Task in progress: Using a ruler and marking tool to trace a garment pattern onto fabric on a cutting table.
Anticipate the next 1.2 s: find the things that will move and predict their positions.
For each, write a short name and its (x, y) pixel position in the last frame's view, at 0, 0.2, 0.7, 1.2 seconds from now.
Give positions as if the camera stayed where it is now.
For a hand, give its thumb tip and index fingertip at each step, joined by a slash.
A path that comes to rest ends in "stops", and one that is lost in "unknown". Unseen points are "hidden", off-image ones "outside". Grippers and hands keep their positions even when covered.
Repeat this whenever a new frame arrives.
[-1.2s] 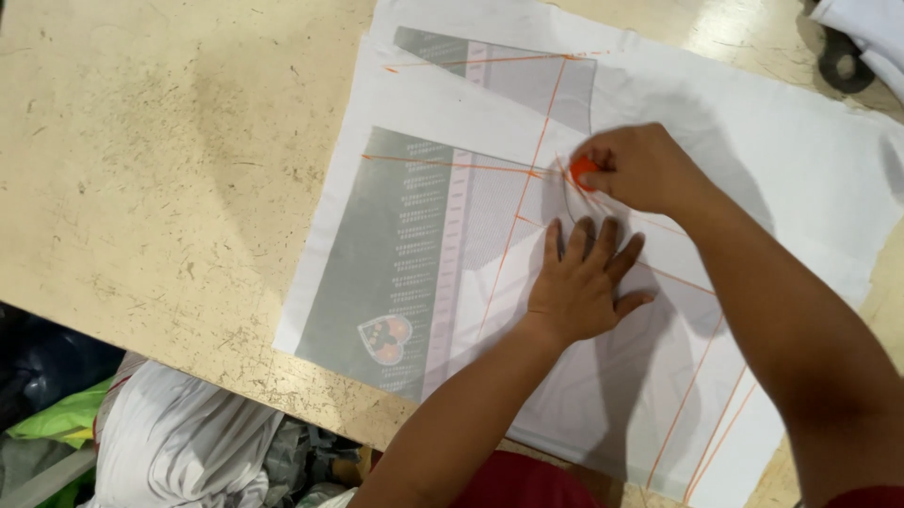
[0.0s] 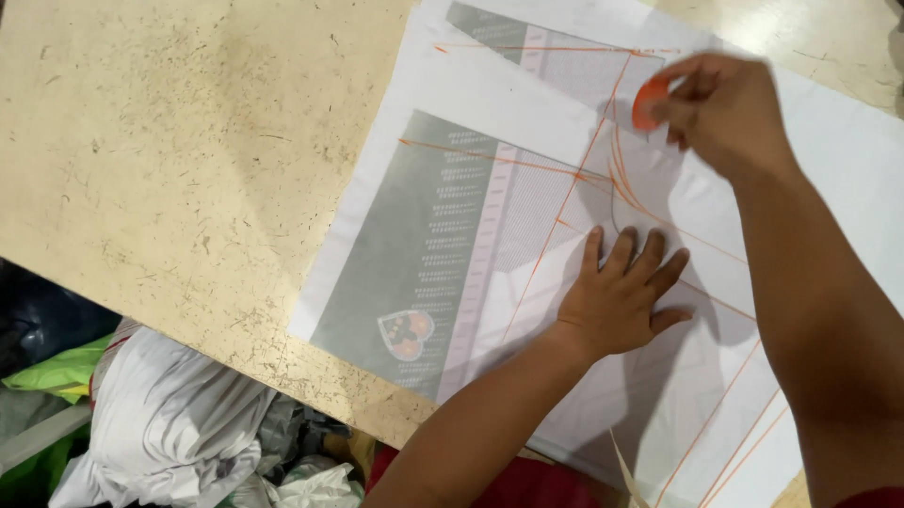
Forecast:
orange tailor's chalk: (650, 104) (635, 150) (712, 2) (809, 321)
left hand: (692, 311)/(681, 251) (690, 312)/(680, 251) (688, 312)/(683, 251) (683, 336)/(649, 280)
right hand: (650, 110)/(655, 90) (632, 153)/(634, 137) outside (817, 317)/(829, 307)

